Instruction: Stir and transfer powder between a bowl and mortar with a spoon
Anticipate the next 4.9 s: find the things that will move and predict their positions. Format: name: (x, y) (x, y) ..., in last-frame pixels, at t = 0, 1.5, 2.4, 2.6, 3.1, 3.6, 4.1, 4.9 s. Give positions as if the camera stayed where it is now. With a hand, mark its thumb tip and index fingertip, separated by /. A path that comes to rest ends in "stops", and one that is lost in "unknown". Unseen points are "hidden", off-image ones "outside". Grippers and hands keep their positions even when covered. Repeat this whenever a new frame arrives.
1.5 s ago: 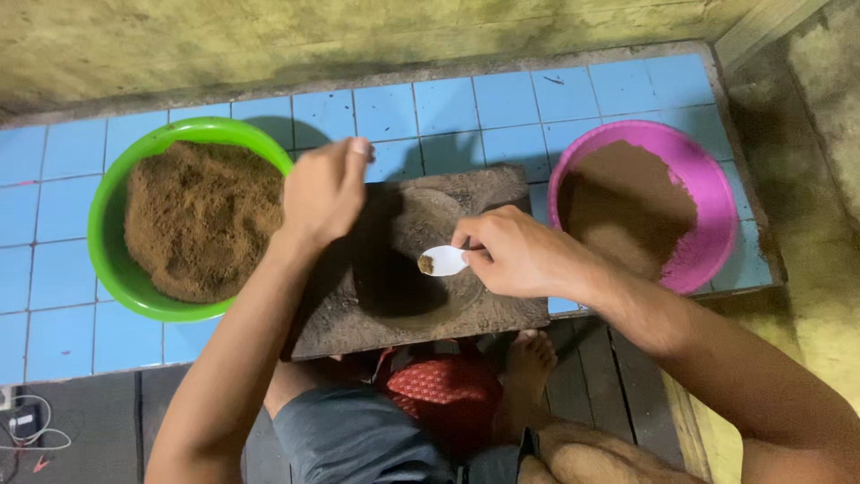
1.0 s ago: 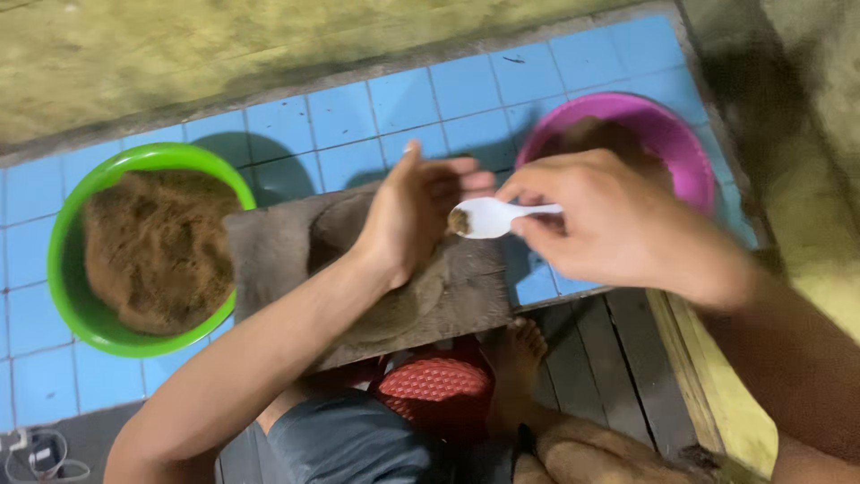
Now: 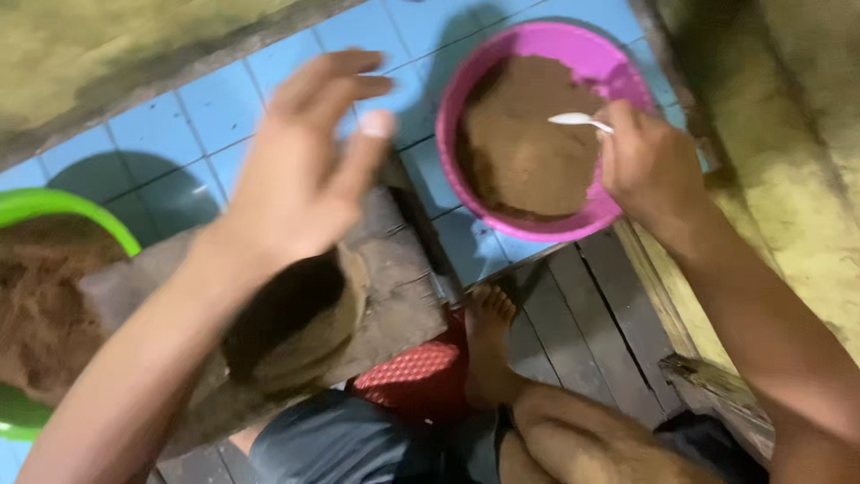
white plastic spoon: (582, 120) (462, 255) (407, 56) (389, 52) (444, 185) (459, 161) (487, 118) (514, 125)
rectangular wooden mortar: (275, 316) (281, 310) (344, 273) (339, 272) (344, 275) (361, 256) (392, 216) (398, 218)
left hand: (381, 120)/(393, 90) (113, 285)/(123, 286) (274, 427)/(261, 383) (291, 429)/(270, 387) (289, 260)/(217, 197) (297, 269)/(218, 193) (321, 232)/(244, 150) (326, 247)/(238, 150)
right hand: (608, 130)/(607, 123) (441, 277)/(443, 234) (388, 75)/(437, 100) (369, 70)/(413, 105) (392, 232)/(432, 190) (440, 225)/(436, 165) (459, 190)/(461, 130) (460, 192)/(469, 141)

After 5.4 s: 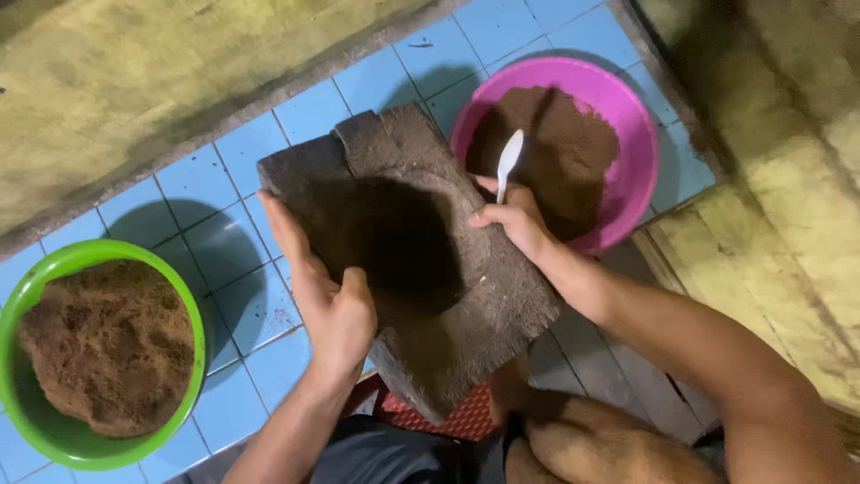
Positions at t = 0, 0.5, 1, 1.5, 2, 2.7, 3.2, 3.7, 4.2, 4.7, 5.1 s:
white plastic spoon: (508, 163) (514, 177) (506, 169) (529, 147) (524, 151) (413, 260) (420, 242) (426, 227) (416, 257) (428, 225) (434, 224)
rectangular wooden mortar: (410, 255) (408, 259) (406, 260) (421, 239) (424, 236) (406, 241) (409, 243) stops
left hand: (351, 284)/(266, 197) (357, 286)/(306, 184) (362, 282)/(325, 208) (370, 259)/(329, 190) (377, 255)/(344, 202) (371, 259)/(350, 215) (371, 259)/(353, 217) (375, 258)/(360, 220) stops
right hand: (460, 221)/(465, 180) (465, 228)/(467, 191) (462, 223)/(461, 180) (479, 205)/(480, 160) (482, 191)/(483, 166) (435, 263)/(432, 263) (444, 248)/(443, 253) (449, 236)/(455, 238) (440, 258)/(445, 266) (449, 231)/(452, 233) (454, 234)/(456, 235)

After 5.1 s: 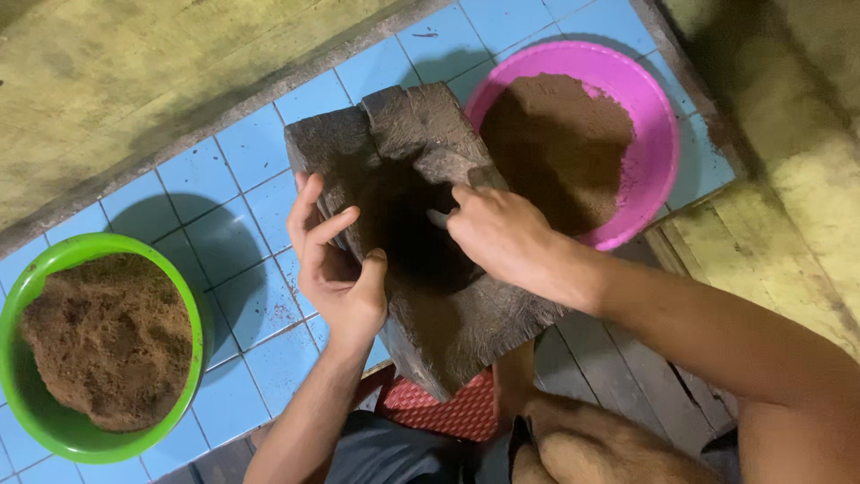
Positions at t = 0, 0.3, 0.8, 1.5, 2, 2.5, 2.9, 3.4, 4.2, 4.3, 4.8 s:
white plastic spoon: (439, 219) (445, 213) (453, 208) (448, 215) (447, 220) (459, 217) (479, 205) (459, 212) (559, 154) (476, 199) (437, 220)
left hand: (379, 252)/(359, 215) (380, 253)/(359, 215) (377, 252)/(362, 218) (376, 253)/(366, 210) (389, 249)/(387, 205) stops
right hand: (460, 229)/(462, 230) (472, 217)/(471, 219) (479, 218)/(478, 220) (484, 236)/(482, 235) (489, 234)/(478, 235) (499, 241)/(495, 238) (522, 237)/(511, 235) (504, 235)/(487, 231) (571, 184)/(588, 181) (509, 232)/(506, 235) (484, 232)/(468, 231)

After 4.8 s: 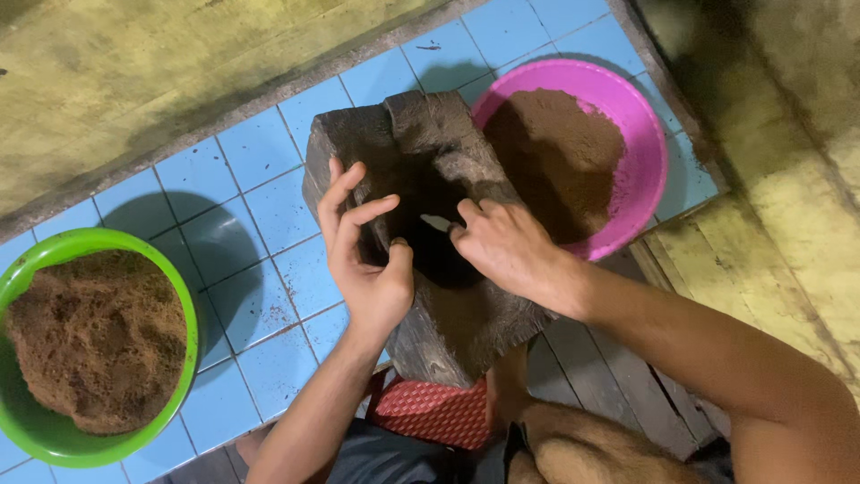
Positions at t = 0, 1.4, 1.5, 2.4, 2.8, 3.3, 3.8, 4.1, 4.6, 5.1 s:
white plastic spoon: (439, 223) (468, 201) (476, 196) (495, 194) (458, 218) (477, 201) (457, 214) (449, 229) (454, 234) (460, 218)
right hand: (484, 235)/(469, 235) (504, 227)/(483, 223) (513, 223)/(493, 221) (535, 228)/(514, 224) (498, 241)/(487, 242) (522, 226)/(512, 222) (494, 226)/(490, 227) (489, 238)/(477, 241) (495, 243)/(487, 250) (495, 240)/(484, 236)

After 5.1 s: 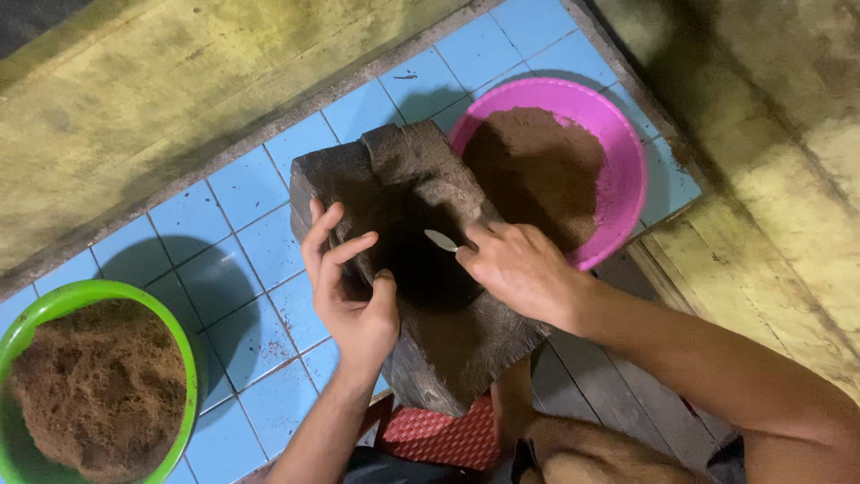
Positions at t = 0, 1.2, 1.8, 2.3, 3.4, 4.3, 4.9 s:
white plastic spoon: (443, 242) (467, 226) (445, 232) (456, 239) (460, 231) (447, 238) (447, 234)
right hand: (480, 260)/(468, 258) (516, 250)/(493, 246) (492, 244)/(471, 241) (509, 263)/(489, 261) (516, 255)/(495, 252) (486, 251)/(471, 248) (486, 243)/(476, 246)

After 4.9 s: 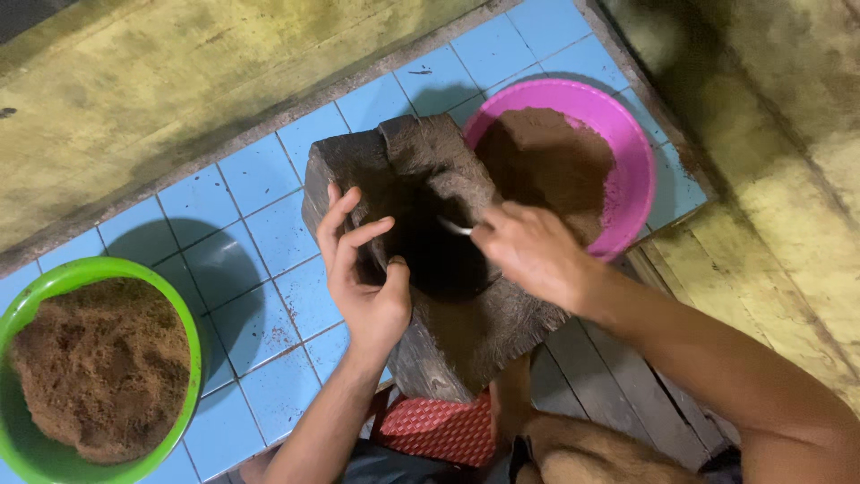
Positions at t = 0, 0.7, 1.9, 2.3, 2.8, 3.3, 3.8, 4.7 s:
white plastic spoon: (458, 227) (478, 204) (463, 221) (494, 182) (499, 182) (505, 178) (532, 187) (512, 186)
right hand: (497, 238)/(486, 241) (519, 222)/(516, 218) (515, 232)/(491, 230) (531, 208)/(534, 204) (530, 213)/(530, 206) (531, 206)/(532, 201) (557, 215)/(560, 208) (545, 211)/(535, 197)

